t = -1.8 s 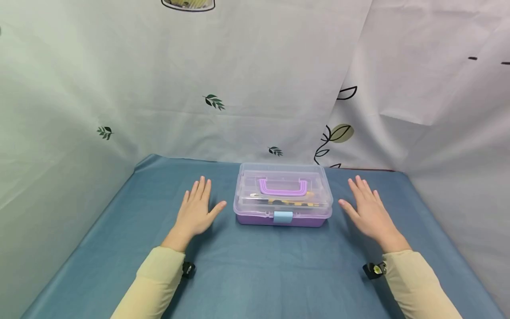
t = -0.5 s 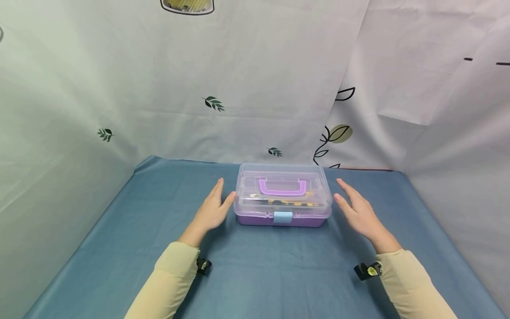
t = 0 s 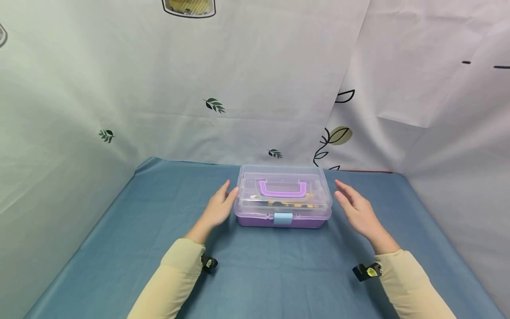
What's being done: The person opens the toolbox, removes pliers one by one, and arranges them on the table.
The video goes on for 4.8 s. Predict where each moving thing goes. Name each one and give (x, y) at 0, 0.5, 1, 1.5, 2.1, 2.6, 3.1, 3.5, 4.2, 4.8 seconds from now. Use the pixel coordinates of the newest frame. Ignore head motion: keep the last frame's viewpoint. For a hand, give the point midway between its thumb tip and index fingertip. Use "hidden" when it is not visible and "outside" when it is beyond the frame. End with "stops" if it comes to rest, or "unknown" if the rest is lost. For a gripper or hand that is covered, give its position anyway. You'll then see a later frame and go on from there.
right hand: (335, 188) (332, 188) (324, 194) (305, 212) (294, 224) (290, 226) (285, 224) (285, 223) (284, 225) (284, 228)

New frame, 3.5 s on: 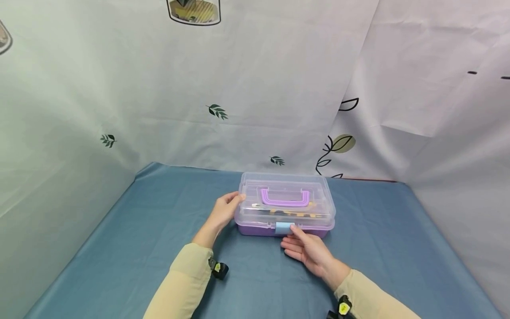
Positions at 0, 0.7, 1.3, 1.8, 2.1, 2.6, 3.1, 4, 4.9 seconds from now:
right hand: (287, 232) (286, 235) (286, 238) (289, 233) (290, 230) (289, 233) (288, 243) (286, 245) (296, 231)

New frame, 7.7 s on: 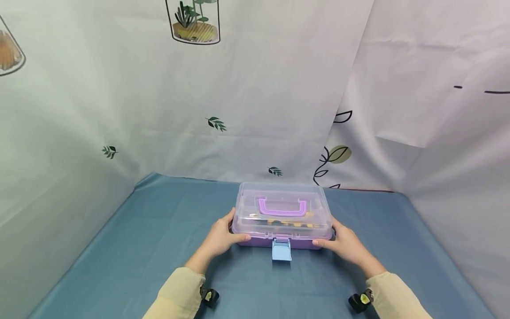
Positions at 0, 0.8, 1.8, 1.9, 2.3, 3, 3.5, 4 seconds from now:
left hand: (238, 222) (237, 221) (238, 215) (238, 215) (237, 213) (236, 211) (236, 208) (235, 203)
right hand: (317, 225) (317, 224) (320, 221) (320, 220) (321, 217) (322, 211) (322, 209) (322, 205)

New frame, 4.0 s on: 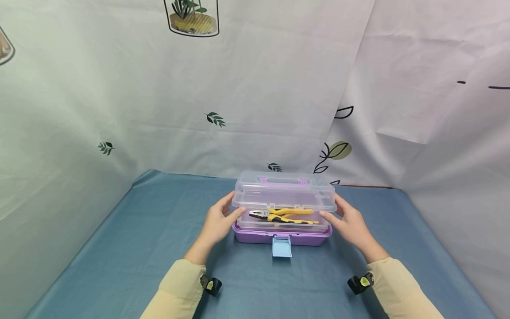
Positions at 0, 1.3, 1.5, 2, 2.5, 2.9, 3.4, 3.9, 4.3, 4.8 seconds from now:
left hand: (235, 200) (235, 192) (235, 191) (236, 190) (237, 188) (236, 185) (237, 182) (237, 179) stops
right hand: (323, 201) (328, 195) (329, 192) (328, 195) (328, 192) (327, 191) (327, 189) (326, 185) (327, 181) (327, 180)

